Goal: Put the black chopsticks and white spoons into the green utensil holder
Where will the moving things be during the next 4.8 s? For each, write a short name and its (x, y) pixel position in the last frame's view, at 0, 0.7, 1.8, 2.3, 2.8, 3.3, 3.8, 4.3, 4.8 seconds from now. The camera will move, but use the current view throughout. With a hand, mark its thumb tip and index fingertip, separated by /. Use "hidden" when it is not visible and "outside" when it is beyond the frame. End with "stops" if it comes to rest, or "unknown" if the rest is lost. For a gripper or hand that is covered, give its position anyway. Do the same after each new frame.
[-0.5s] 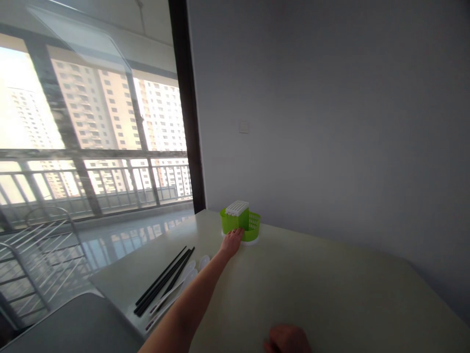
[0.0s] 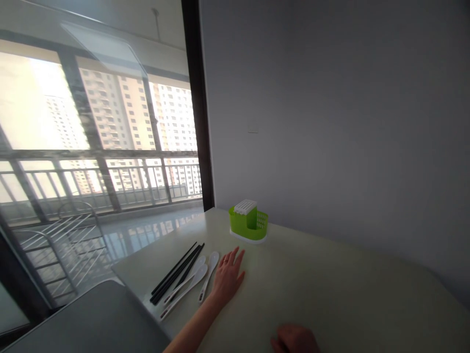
pair of black chopsticks: (175, 268) (175, 268) (175, 268) (175, 268) (175, 268) (178, 265) (190, 276) (263, 319) (298, 331)
pair of black chopsticks: (177, 272) (177, 272) (177, 272) (177, 272) (177, 272) (181, 267) (192, 277) (266, 320) (302, 321)
pair of black chopsticks: (187, 272) (187, 272) (187, 272) (187, 272) (187, 272) (188, 267) (201, 274) (272, 318) (306, 315)
white spoon: (191, 274) (191, 273) hidden hidden (340, 319) stops
white spoon: (192, 282) (197, 275) hidden hidden (346, 336) stops
white spoon: (211, 269) (208, 268) hidden hidden (365, 342) stops
left hand: (241, 271)/(244, 251) (200, 288)/(201, 275) unknown

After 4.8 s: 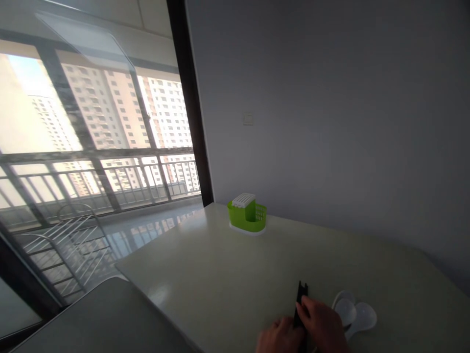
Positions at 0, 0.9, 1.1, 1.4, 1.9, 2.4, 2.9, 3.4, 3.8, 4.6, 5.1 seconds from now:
green utensil holder: (247, 215) (254, 219) (266, 224) (301, 245) (316, 250) (312, 253) stops
pair of black chopsticks: (297, 314) (305, 319) (305, 319) (305, 319) (305, 319) (291, 322) (271, 303) (264, 278) (282, 284) (284, 294) (277, 267)
pair of black chopsticks: (300, 304) (303, 324) stops
left hand: (300, 348)/(304, 330) (262, 239)/(264, 229) (274, 247)/(278, 236) (322, 272)/(322, 264) (323, 283)/(327, 272) (289, 322)/(284, 315) (270, 303)/(271, 299) (265, 277)/(270, 273) (283, 289)/(287, 289) (285, 303)/(291, 300) (277, 271)/(280, 272)

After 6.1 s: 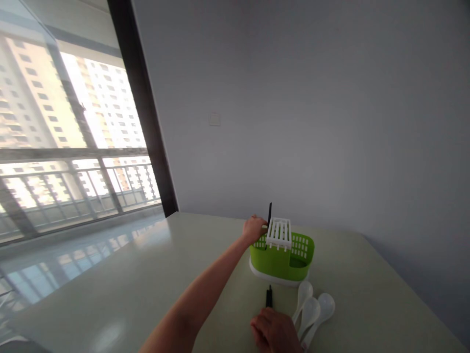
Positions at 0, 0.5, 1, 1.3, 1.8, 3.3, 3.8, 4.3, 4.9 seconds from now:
pair of black chopsticks: (268, 298) (268, 298) (268, 298) (268, 339) (227, 330) (240, 280) (261, 226) (268, 232) (266, 231)
left hand: (267, 230)/(268, 227) (267, 233)/(266, 229) (257, 294)/(255, 293) (269, 343)/(261, 328) (234, 317)/(237, 312) (243, 276)/(247, 275) (262, 219)/(262, 220) (270, 226)/(270, 225) (265, 282)/(262, 283)
right hand: (257, 328)/(254, 330) (260, 325)/(257, 329) (270, 312)/(267, 318) (276, 308)/(274, 317) (273, 306)/(271, 315) (256, 335)/(253, 324) (261, 329)/(258, 332) (261, 331)/(259, 338) (262, 333)/(266, 347)

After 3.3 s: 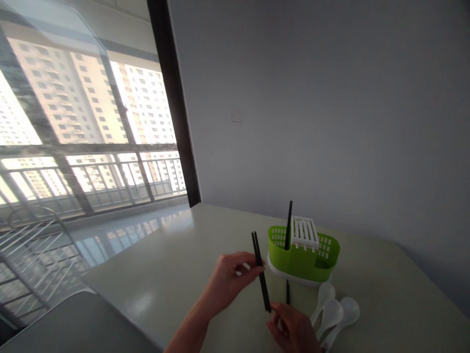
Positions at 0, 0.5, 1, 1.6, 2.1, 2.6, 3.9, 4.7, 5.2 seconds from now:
pair of black chopsticks: (261, 270) (279, 222) (286, 229) stops
pair of black chopsticks: (288, 295) (288, 295) (288, 295) (288, 295) (243, 312) (268, 288) (277, 220) (281, 228) (281, 227)
left hand: (262, 268)/(265, 267) (280, 216)/(280, 217) (287, 223)/(287, 223) (281, 277)/(277, 278) (260, 294)/(264, 296) (268, 279)/(273, 278) (278, 213)/(278, 212) (280, 222)/(281, 217) (298, 290)/(299, 291)
right hand: (271, 324)/(268, 314) (275, 320)/(272, 323) (275, 322)/(273, 328) (277, 323)/(280, 337) (279, 313)/(283, 328) (270, 317)/(270, 299) (278, 313)/(270, 310) (274, 317)/(270, 319) (272, 327)/(272, 336)

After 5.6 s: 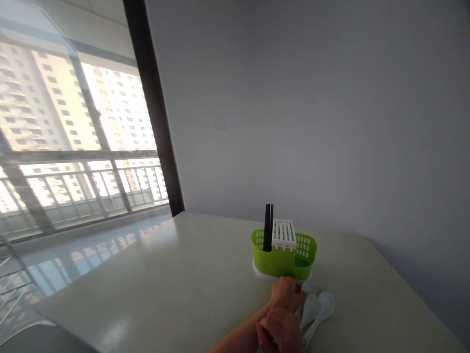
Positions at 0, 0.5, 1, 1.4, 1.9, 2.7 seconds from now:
white spoon: (305, 289) (263, 285) (259, 296) (259, 282) (259, 224) (258, 229)
left hand: (302, 293)/(302, 294) (263, 274)/(263, 278) (255, 287)/(255, 295) (249, 274)/(253, 271) (253, 218)/(253, 220) (256, 230)/(254, 224)
right hand: (262, 323)/(264, 335) (258, 319)/(262, 330) (261, 317)/(265, 323) (263, 313)/(263, 309) (267, 310)/(261, 301) (261, 317)/(256, 317)

